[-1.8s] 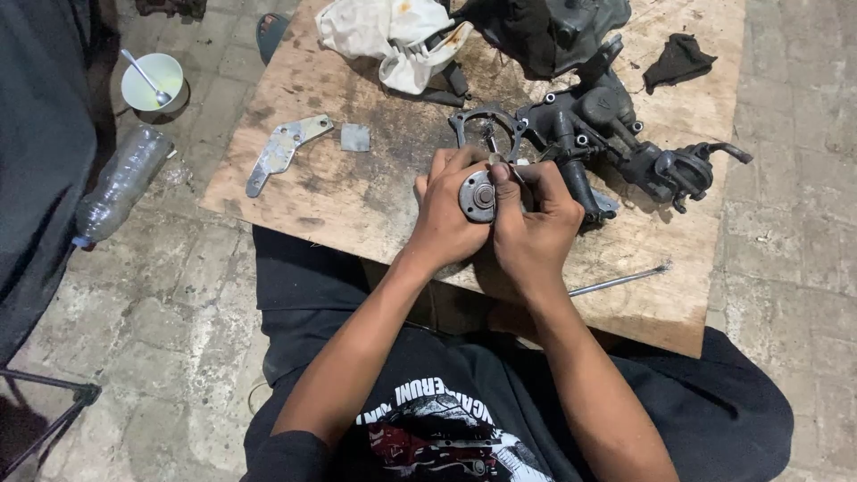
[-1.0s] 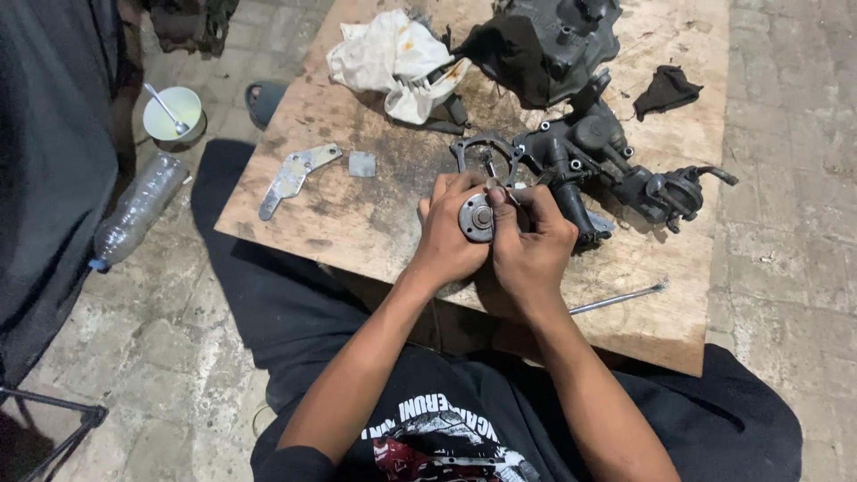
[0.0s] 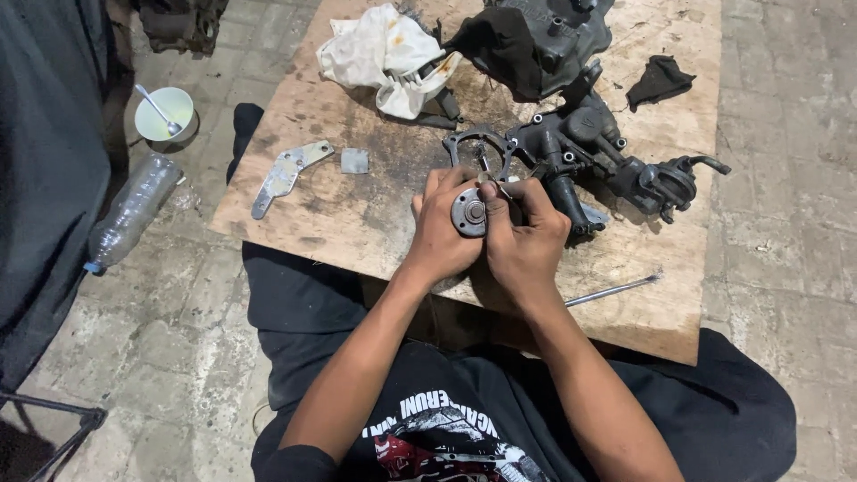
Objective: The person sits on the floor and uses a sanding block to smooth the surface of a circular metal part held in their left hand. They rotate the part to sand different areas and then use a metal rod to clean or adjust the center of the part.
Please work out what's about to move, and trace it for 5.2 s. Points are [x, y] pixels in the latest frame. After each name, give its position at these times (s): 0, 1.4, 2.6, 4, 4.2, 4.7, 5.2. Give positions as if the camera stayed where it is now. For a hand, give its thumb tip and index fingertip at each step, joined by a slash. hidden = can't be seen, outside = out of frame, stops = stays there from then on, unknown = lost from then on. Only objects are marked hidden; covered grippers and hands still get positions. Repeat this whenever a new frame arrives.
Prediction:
metal part with round four-hole flange: [473, 212] [465, 207] [471, 206] [468, 212] [467, 212] [476, 209] [490, 211]
folded gray sandpaper piece: [502, 190] [486, 170] [520, 219] [493, 187] [500, 197] [499, 184] [507, 172]
left hand: [486, 214]/[493, 205] [482, 223]/[482, 210] [497, 227]/[488, 205] [491, 245]/[481, 206] [493, 246]/[478, 211] [500, 239]/[489, 206] [513, 237]/[502, 214]
right hand: [488, 183]/[491, 199] [468, 164]/[470, 176] [515, 213]/[513, 215] [470, 187]/[478, 177] [477, 200]/[481, 177] [484, 172]/[503, 164] [486, 173]/[512, 173]

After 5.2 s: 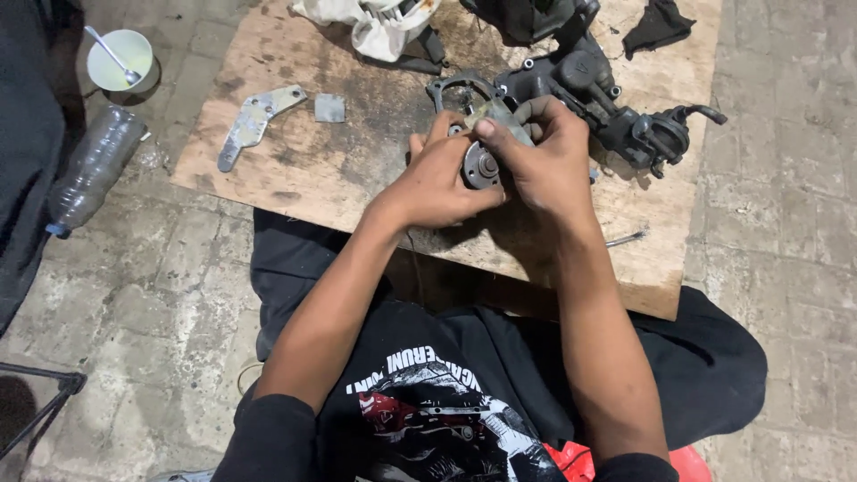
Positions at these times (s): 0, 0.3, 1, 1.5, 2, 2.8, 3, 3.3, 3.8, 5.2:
left hand: [507, 192]/[496, 168] [505, 195]/[500, 164] [509, 192]/[499, 170] [512, 192]/[504, 155] [517, 196]/[502, 170] [524, 197]/[509, 161] [513, 198]/[503, 156] [518, 193]/[506, 161] [512, 196]/[496, 161] [501, 205]/[514, 145]
right hand: [480, 122]/[508, 123] [484, 125]/[516, 127] [492, 137]/[518, 118] [488, 138]/[512, 121] [483, 134]/[510, 119] [482, 136]/[509, 120] [478, 135]/[502, 116] [476, 130]/[506, 121] [481, 134]/[504, 114] [496, 146]/[508, 126]

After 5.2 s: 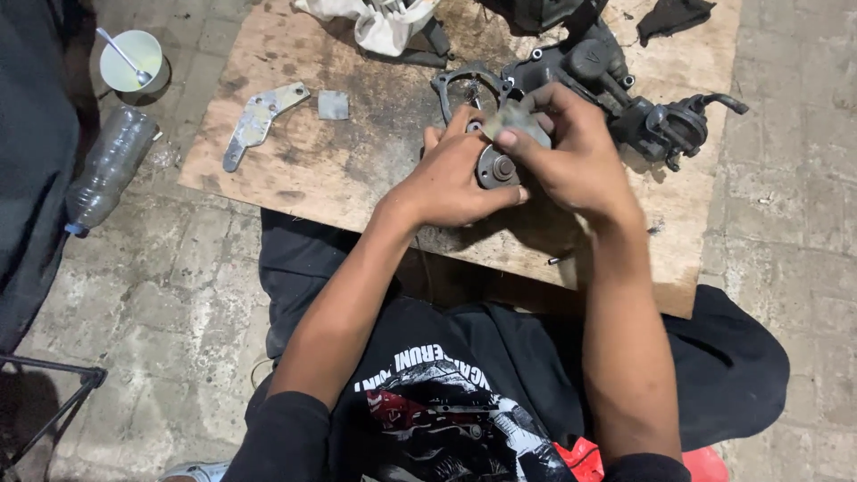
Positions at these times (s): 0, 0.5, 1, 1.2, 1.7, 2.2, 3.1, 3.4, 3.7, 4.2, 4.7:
folded gray sandpaper piece: [517, 126] [509, 115] [511, 112] [564, 113] [517, 143] [521, 159] [526, 145] [534, 147] [526, 148] [522, 144] [501, 130]
left hand: [509, 199]/[523, 136] [515, 196]/[515, 138] [510, 202]/[520, 146] [517, 201]/[510, 141] [507, 202]/[506, 154] [510, 202]/[505, 168] [514, 196]/[511, 169] [508, 200]/[507, 171] [509, 200]/[506, 172] [509, 197]/[504, 170] [526, 191]/[508, 172]
right hand: [504, 138]/[516, 117] [492, 125]/[514, 118] [493, 119]/[514, 122] [561, 113]/[562, 112] [527, 147]/[531, 105] [523, 188]/[531, 159] [527, 164]/[529, 155] [547, 157]/[546, 125] [533, 165]/[531, 151] [525, 149]/[521, 153] [500, 133]/[498, 128]

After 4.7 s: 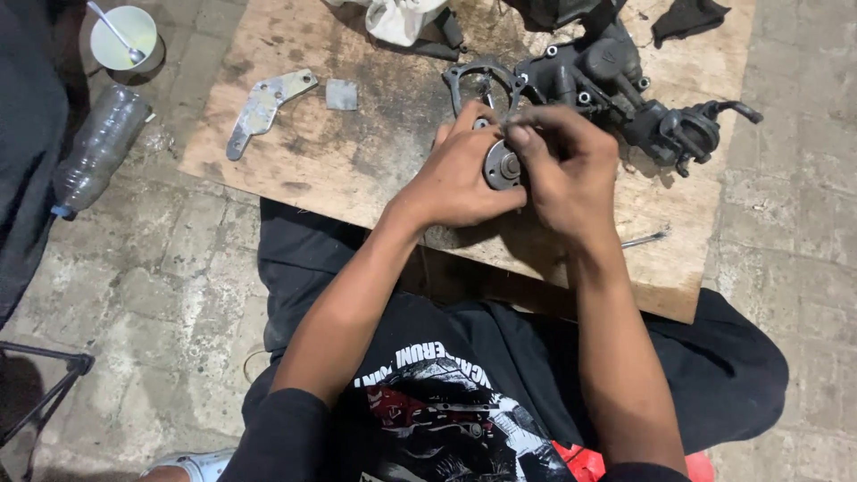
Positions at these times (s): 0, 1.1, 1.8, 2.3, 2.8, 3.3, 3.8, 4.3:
folded gray sandpaper piece: [512, 126] [527, 143] [520, 137] [518, 132] [518, 139] [528, 143] [532, 143] [518, 134]
left hand: [533, 189]/[515, 169] [517, 198]/[521, 169] [534, 204]/[519, 174] [537, 206]/[519, 178] [530, 211]/[508, 182] [535, 200]/[521, 168] [533, 198]/[521, 168] [526, 199]/[513, 174]
right hand: [511, 129]/[509, 123] [528, 152]/[527, 135] [520, 143]/[514, 139] [521, 139]/[515, 132] [519, 146]/[515, 140] [528, 150]/[521, 141] [539, 153]/[529, 141] [518, 146]/[512, 137]

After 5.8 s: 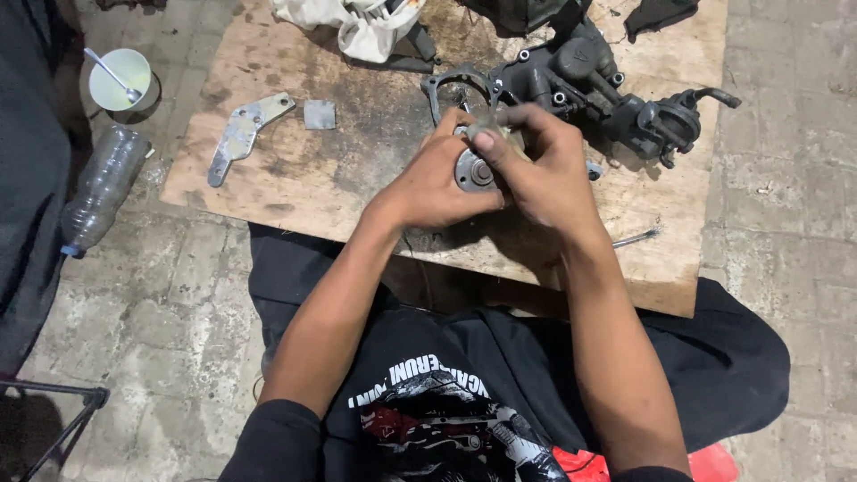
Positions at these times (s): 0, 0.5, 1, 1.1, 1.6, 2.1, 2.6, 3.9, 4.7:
metal part with round four-hole flange: [477, 170] [487, 167] [482, 169] [478, 167] [474, 168] [479, 168] [467, 164] stops
folded gray sandpaper piece: [487, 129] [532, 142] [498, 139] [502, 149] [489, 138] [491, 133] [527, 187] [489, 125] [495, 148]
left hand: [513, 203]/[497, 170] [504, 202]/[500, 173] [500, 201]/[498, 169] [495, 201]/[500, 169] [499, 196]/[498, 162] [496, 196]/[493, 172] [495, 202]/[493, 168] [470, 182]/[472, 132] [479, 180]/[475, 134]
right hand: [481, 134]/[491, 119] [533, 142]/[539, 144] [499, 150]/[506, 148] [504, 162]/[511, 159] [490, 142]/[497, 145] [495, 136]/[502, 144] [530, 192]/[537, 187] [489, 133]/[500, 148] [490, 158]/[497, 170]

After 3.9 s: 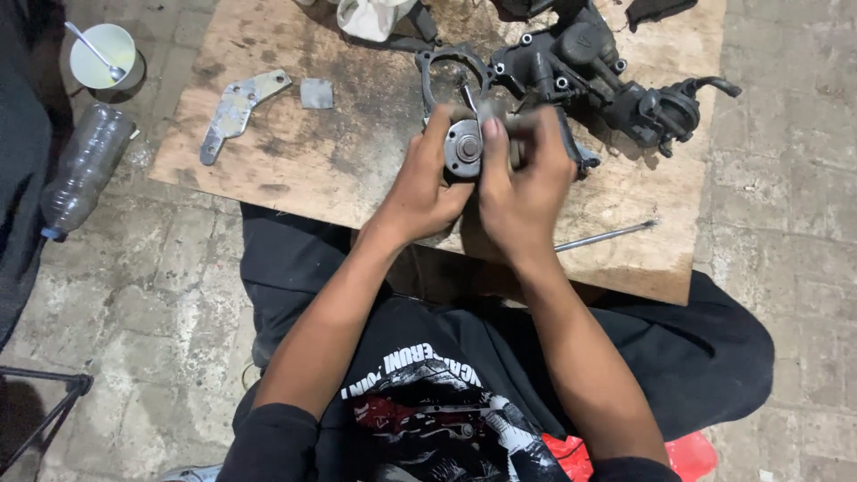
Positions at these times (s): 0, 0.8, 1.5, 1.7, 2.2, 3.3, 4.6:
folded gray sandpaper piece: [491, 115] [497, 139] [488, 106] [495, 150] [509, 180] [475, 106] [511, 189]
left hand: [470, 174]/[473, 122] [479, 172]/[476, 124] [464, 184]/[474, 131] [485, 171]/[475, 129] [492, 178]/[481, 134] [467, 179]/[475, 129] [479, 179]/[475, 128]
right hand: [491, 124]/[502, 139] [492, 150]/[498, 162] [486, 114]/[493, 127] [488, 158]/[496, 169] [506, 182]/[511, 180] [474, 115]/[481, 119] [511, 194]/[520, 196]

